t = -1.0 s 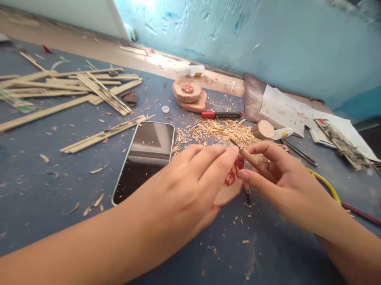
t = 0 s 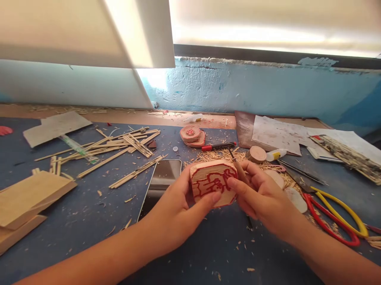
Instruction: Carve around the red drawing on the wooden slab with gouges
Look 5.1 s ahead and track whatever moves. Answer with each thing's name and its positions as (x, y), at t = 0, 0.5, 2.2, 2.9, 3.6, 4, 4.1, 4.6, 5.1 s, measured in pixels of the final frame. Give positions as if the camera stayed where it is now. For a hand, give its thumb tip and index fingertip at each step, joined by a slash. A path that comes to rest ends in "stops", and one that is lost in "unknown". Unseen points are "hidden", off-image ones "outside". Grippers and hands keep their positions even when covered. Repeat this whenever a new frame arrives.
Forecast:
wooden slab with red drawing: (213, 183) (214, 186) (198, 186) (192, 187) (193, 191) (199, 199) (200, 201) (217, 224) (219, 214)
wooden-handled gouge: (240, 172) (241, 174) (226, 221) (234, 209) (226, 211) (236, 189) (252, 186) (242, 188) (240, 178)
left hand: (225, 192)/(217, 170) (225, 210)/(219, 175) (190, 157)/(226, 192) (192, 148)/(224, 159) (192, 155)/(218, 174) (211, 163)/(228, 188) (214, 167)/(222, 196) (226, 207)/(223, 190) (225, 217)/(218, 177)
right hand: (223, 182)/(219, 171) (221, 186)/(216, 177) (216, 226)/(208, 215) (230, 243)/(220, 221) (231, 232)/(222, 208) (237, 204)/(232, 189) (246, 195)/(245, 188) (238, 185)/(235, 172) (239, 179)/(239, 161)

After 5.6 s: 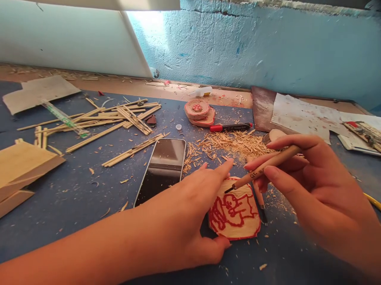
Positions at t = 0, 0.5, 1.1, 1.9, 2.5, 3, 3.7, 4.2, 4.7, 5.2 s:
wooden slab with red drawing: (234, 210) (230, 221) (234, 228) (228, 215) (228, 215) (231, 218) (231, 217) (231, 217) (231, 218) (233, 219)
wooden-handled gouge: (265, 168) (263, 179) (271, 178) (241, 151) (237, 150) (231, 150) (237, 151) (236, 150) (237, 150) (231, 151)
left hand: (235, 251)/(229, 166) (217, 266)/(234, 175) outside/(236, 181) (227, 263)/(223, 181) (210, 232)/(223, 188) (212, 232)/(217, 197) (209, 232)/(222, 192) (210, 229)/(221, 197) (216, 228)/(229, 190) (221, 233)/(223, 195)
right hand: (266, 163)/(268, 149) (255, 176)/(273, 175) (247, 185)/(265, 139) (222, 157)/(237, 110) (225, 153)/(225, 118) (220, 154)/(217, 132) (225, 155)/(222, 131) (227, 153)/(225, 122) (228, 152)/(225, 124) (223, 155)/(217, 134)

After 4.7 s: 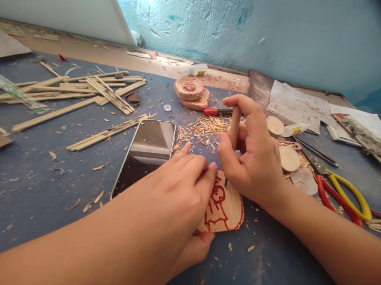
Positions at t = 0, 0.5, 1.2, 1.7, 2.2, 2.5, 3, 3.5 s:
wooden slab with red drawing: (221, 205) (224, 206) (225, 205) (223, 202) (222, 203) (224, 207) (223, 199) (222, 191)
wooden-handled gouge: (233, 135) (226, 137) (224, 139) (230, 142) (233, 131) stops
left hand: (206, 215)/(221, 178) (210, 220)/(215, 183) (208, 218)/(216, 178) (205, 215)/(215, 174) (203, 215)/(216, 176) (207, 215)/(225, 186) unknown
right hand: (223, 136)/(222, 103) (217, 140)/(211, 117) (200, 142)/(206, 124) (204, 142)/(208, 125) (221, 134)/(220, 101) (220, 136)/(218, 101) (219, 137)/(218, 104) (223, 136)/(221, 102)

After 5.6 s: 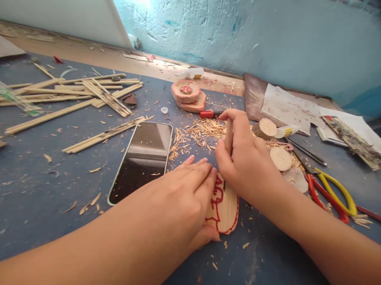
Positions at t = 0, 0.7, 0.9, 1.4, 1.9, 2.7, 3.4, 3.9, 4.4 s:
wooden-handled gouge: hidden (229, 138) (228, 138) (237, 139) (225, 134) (228, 139) (229, 154) (228, 150) (226, 146)
left hand: (219, 227)/(219, 172) (218, 228)/(220, 174) (219, 228)/(219, 172) (219, 230)/(218, 172) (221, 225)/(219, 173) (224, 229)/(220, 186) (224, 220)/(223, 189) unknown

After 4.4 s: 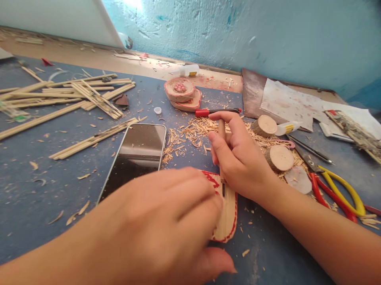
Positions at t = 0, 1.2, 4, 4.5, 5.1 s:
wooden slab with red drawing: (224, 206) (219, 218) (214, 202) stops
wooden-handled gouge: (222, 146) (222, 140) (230, 169) (229, 163) (229, 157)
left hand: (227, 254)/(208, 235) (210, 240)/(216, 169) (212, 230)/(212, 166) (210, 225)/(213, 166) (214, 229)/(213, 167)
right hand: (204, 134)/(204, 120) (207, 139)/(201, 111) (232, 97)/(245, 125) unknown

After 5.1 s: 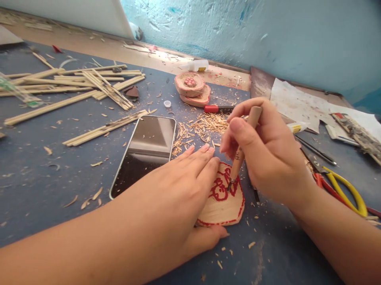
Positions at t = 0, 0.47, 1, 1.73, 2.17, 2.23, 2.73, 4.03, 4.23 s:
wooden-handled gouge: (242, 150) (249, 156) (254, 149) (246, 156) (248, 157) (249, 157) (249, 157) (253, 148) (253, 148)
left hand: (220, 221)/(220, 162) (220, 232)/(211, 167) (224, 227)/(211, 169) (234, 222)/(214, 172) (230, 222)/(213, 172) (231, 222)/(214, 169) (230, 221)/(214, 170) (227, 220)/(211, 169) (227, 217)/(211, 169)
right hand: (230, 117)/(235, 120) (232, 131)/(241, 123) (232, 131)/(245, 129) (227, 133)/(237, 137) (229, 137)/(232, 131) (230, 138)/(233, 131) (232, 132)/(233, 123) (237, 126)/(246, 127) (235, 129)/(243, 127)

